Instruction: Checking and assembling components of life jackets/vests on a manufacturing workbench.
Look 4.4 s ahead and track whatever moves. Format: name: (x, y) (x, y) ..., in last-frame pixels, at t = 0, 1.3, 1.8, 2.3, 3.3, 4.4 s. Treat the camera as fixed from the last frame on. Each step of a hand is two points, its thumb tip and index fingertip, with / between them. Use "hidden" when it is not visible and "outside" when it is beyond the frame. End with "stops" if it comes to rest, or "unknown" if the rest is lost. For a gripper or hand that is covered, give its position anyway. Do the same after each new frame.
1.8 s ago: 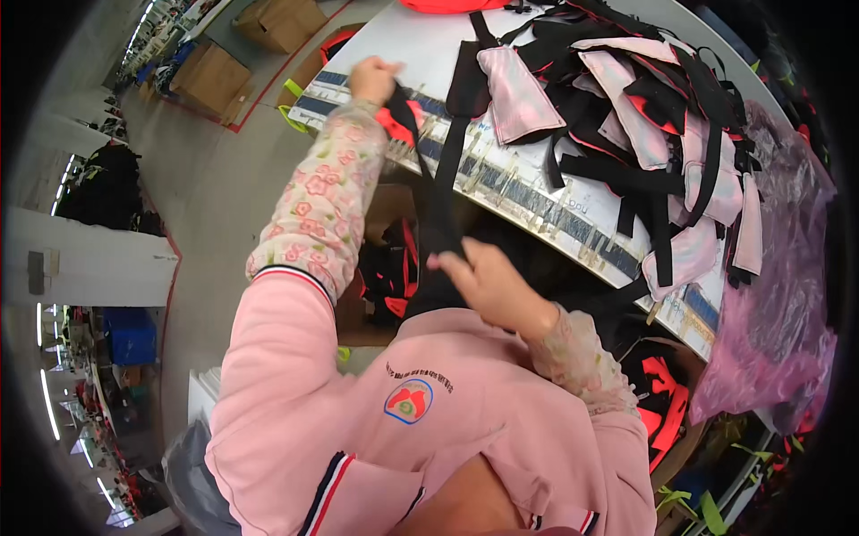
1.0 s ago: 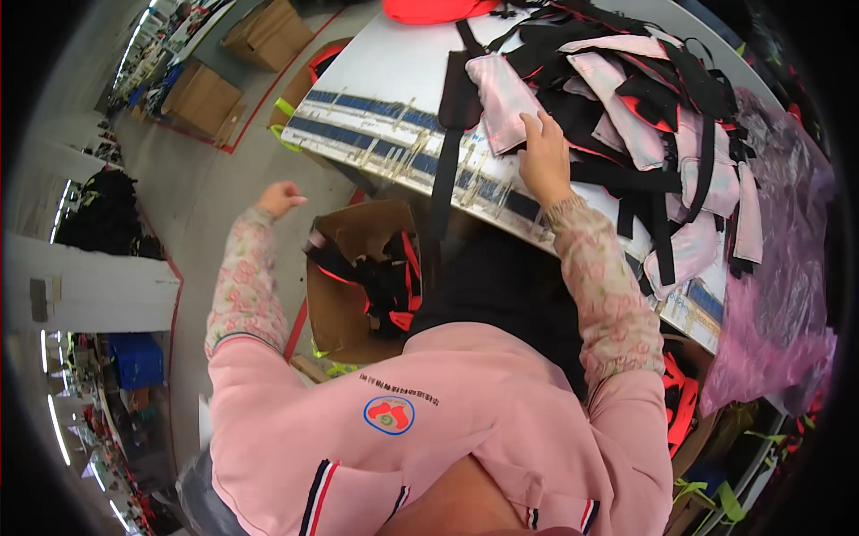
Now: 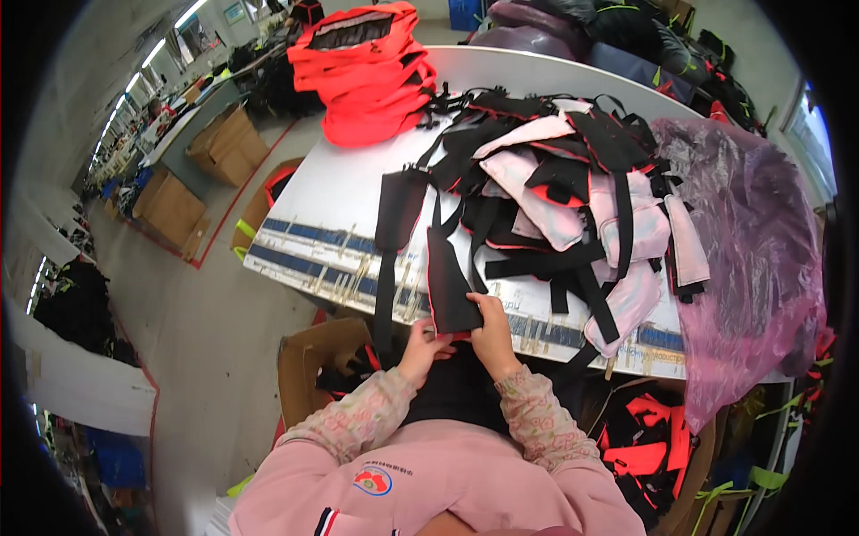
black and orange padded strap: (450, 284) (434, 290) (425, 295) (428, 307) (452, 291) (442, 307)
left hand: (449, 337)/(443, 322) (444, 342)/(436, 309) (417, 327)/(414, 306) (404, 328)/(427, 320) (424, 304)/(439, 299) (404, 294)/(427, 291)
right hand: (479, 323)/(472, 298) (459, 333)/(454, 319) (458, 327)/(454, 311) (447, 327)/(446, 319) (492, 293)/(462, 288) (495, 298)/(477, 302)

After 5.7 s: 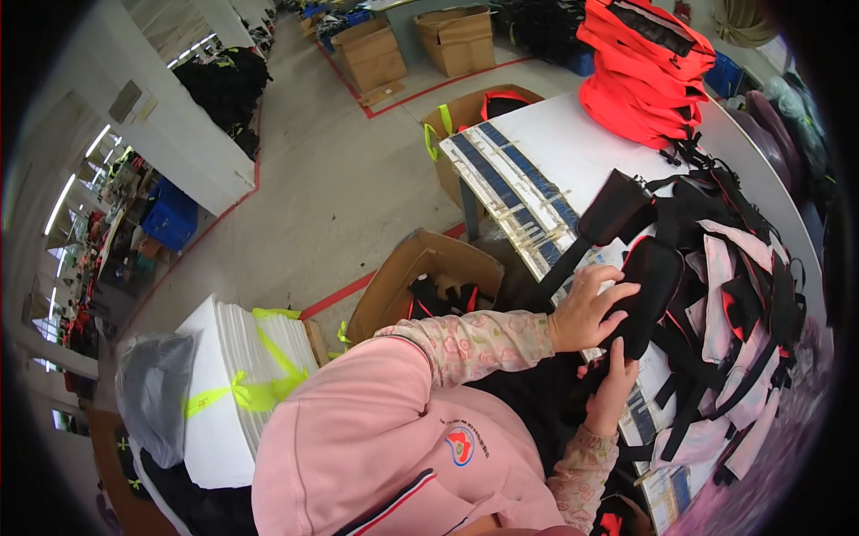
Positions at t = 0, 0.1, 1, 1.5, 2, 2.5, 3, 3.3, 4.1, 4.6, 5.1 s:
black and orange padded strap: (644, 295) (644, 297) (619, 322) (597, 262) (466, 213) hidden hidden hidden hidden hidden hidden
black and orange padded strap: (613, 208) (613, 208) (613, 208) (613, 208) (613, 208) (616, 215) (610, 222) (580, 318) (619, 316) (619, 308) (618, 305)
left hand: (625, 316)/(630, 282) (628, 332)/(639, 307) (631, 340)/(624, 328) (616, 227)/(603, 224) (467, 140)/(451, 140) (580, 242)/(575, 220) (554, 207)/(574, 197) (571, 237)/(593, 257) (565, 359)/(599, 325) (572, 337)/(599, 326) (572, 310)/(582, 298)
right hand: (622, 340)/(615, 339) (621, 342)/(613, 347) (594, 349)/(598, 347) (574, 337)/(563, 349) (492, 383)/(486, 387) (512, 364)/(518, 353) (594, 390)/(596, 382) (623, 346)/(629, 330) (580, 362)/(620, 341) (598, 348)/(618, 332) (603, 338)/(605, 329)

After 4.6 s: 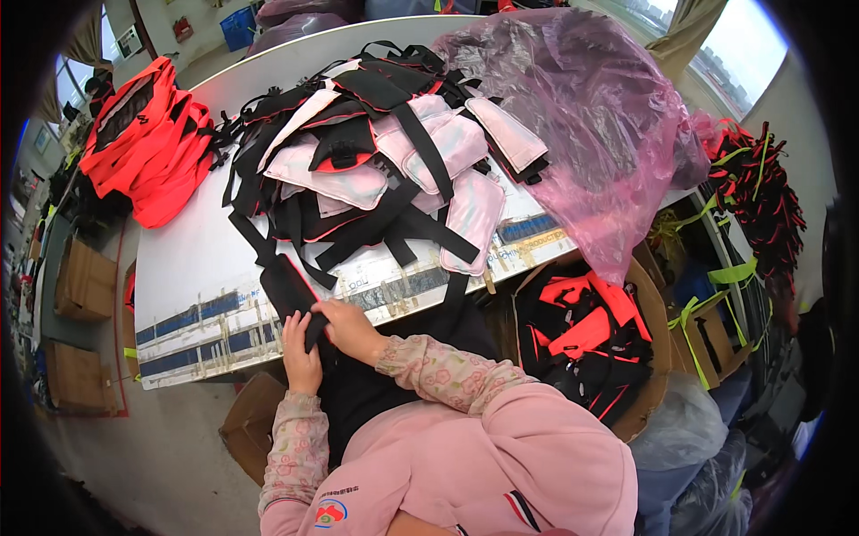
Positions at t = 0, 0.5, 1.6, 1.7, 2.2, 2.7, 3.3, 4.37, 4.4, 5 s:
black and orange padded strap: (291, 297) (286, 299) (291, 325) (291, 315) (297, 310) (308, 311) (301, 326) (297, 318) (296, 319) (214, 354)
left hand: (315, 345)/(310, 317) (288, 342)/(280, 327) (266, 328)/(277, 323) (270, 324)/(282, 317) (277, 335)/(295, 321) (275, 339)/(286, 333) (257, 338)/(275, 328) (288, 312)/(297, 317) (288, 310)/(298, 316) (189, 319)/(192, 336)
right hand: (329, 324)/(318, 301) (315, 321)/(307, 318) (302, 324)/(283, 310) (306, 313)/(286, 302) (319, 304)/(323, 305) (334, 280)/(325, 289) (330, 278)/(318, 291) (298, 346)/(316, 315) (299, 345)/(317, 315) (287, 392)/(314, 388)

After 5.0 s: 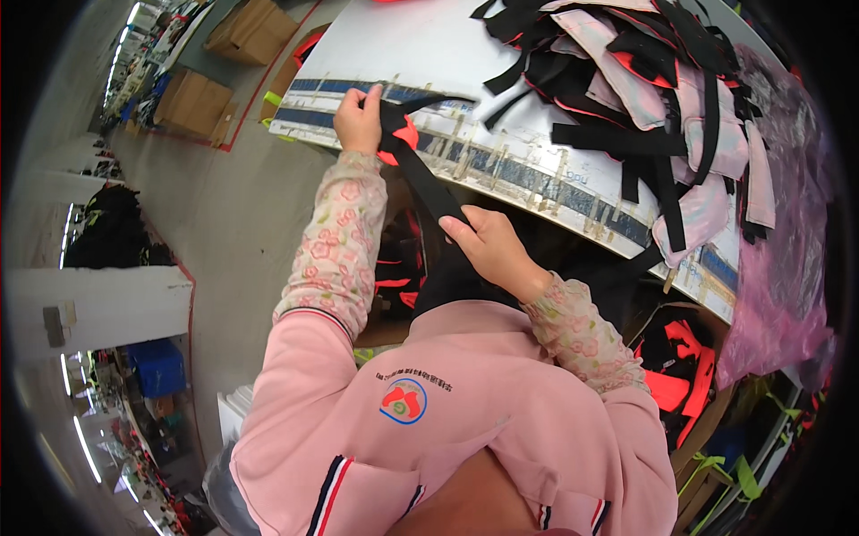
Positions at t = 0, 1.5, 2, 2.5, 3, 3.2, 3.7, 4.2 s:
black and orange padded strap: (691, 221) (691, 221) (669, 219) (672, 220) (667, 221) (685, 219) (695, 44) (498, 134)
open cardboard box: (392, 268) (376, 243) (375, 262) (358, 268) (386, 264) (388, 252) (333, 259) (333, 259)
left hand: (379, 87)/(368, 105) (449, 255)/(439, 248) (438, 269)/(426, 263) (411, 276)/(414, 267) (437, 313)/(438, 305) (438, 307)/(441, 303) (403, 122)/(450, 126) (488, 186)/(479, 151)
right hand: (446, 221)/(472, 237) (706, 253)/(708, 257) (706, 224)/(706, 240) (708, 227)/(706, 241) (708, 227)/(707, 243) (722, 229)/(713, 230) (746, 175)/(761, 168) (516, 202)/(525, 172)

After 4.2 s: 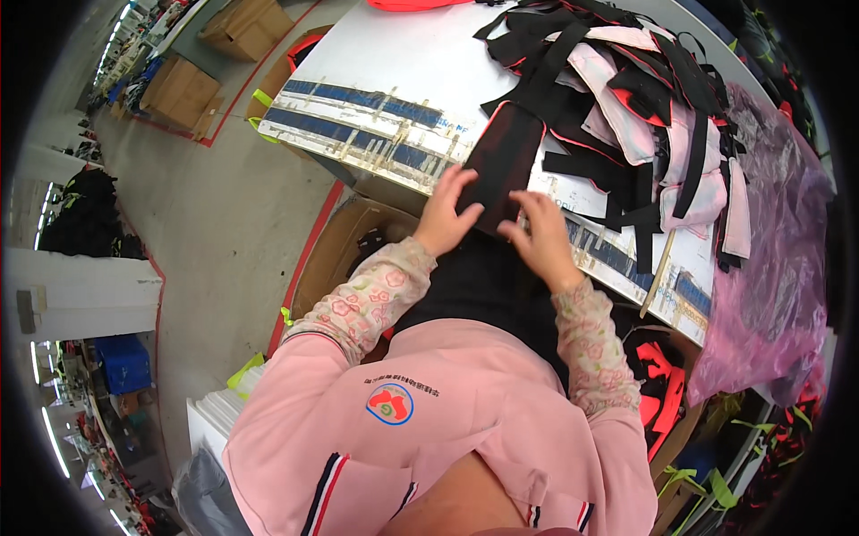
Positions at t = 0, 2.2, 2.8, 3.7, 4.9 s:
black and orange padded strap: (501, 163) (531, 192) (542, 198) (539, 198) (527, 192)
left hand: (479, 210)/(473, 175) (495, 161)/(518, 168) (496, 205)/(514, 196) (478, 163)/(490, 167) (513, 183)/(513, 171)
right hand: (507, 229)/(517, 200) (570, 204)/(543, 182) (583, 188)/(559, 183) (575, 197)/(550, 185) (530, 201)/(528, 196)

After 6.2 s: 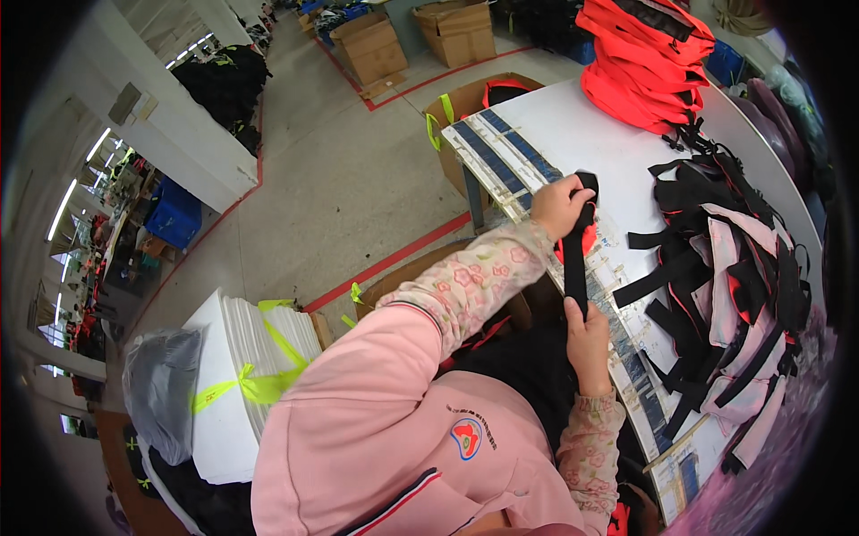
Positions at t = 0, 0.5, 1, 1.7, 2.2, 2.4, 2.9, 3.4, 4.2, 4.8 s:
black and orange padded strap: (580, 225) (451, 198) (404, 344) hidden hidden hidden hidden hidden hidden hidden
black and orange padded strap: (722, 284) (722, 284) (722, 284) (725, 277) (687, 306) (667, 319) (618, 280) (620, 282) (634, 288) (663, 300)
left hand: (591, 193)/(580, 196) (446, 134)/(434, 140) (372, 292)/(361, 285) (609, 296)/(611, 288) (646, 310)/(680, 250) (625, 325)/(647, 296) (597, 313)/(610, 274) (584, 329)/(607, 302) (611, 325)/(620, 308) (602, 296)/(616, 306)
right hand: (569, 302)/(569, 310) (512, 364)/(519, 372) (616, 335)/(625, 326) (709, 330)/(730, 316) (748, 337)/(749, 326) (730, 327)/(735, 311) (606, 351)/(623, 325) (613, 358)/(607, 343) (640, 327)/(642, 324) (637, 328)/(639, 327)

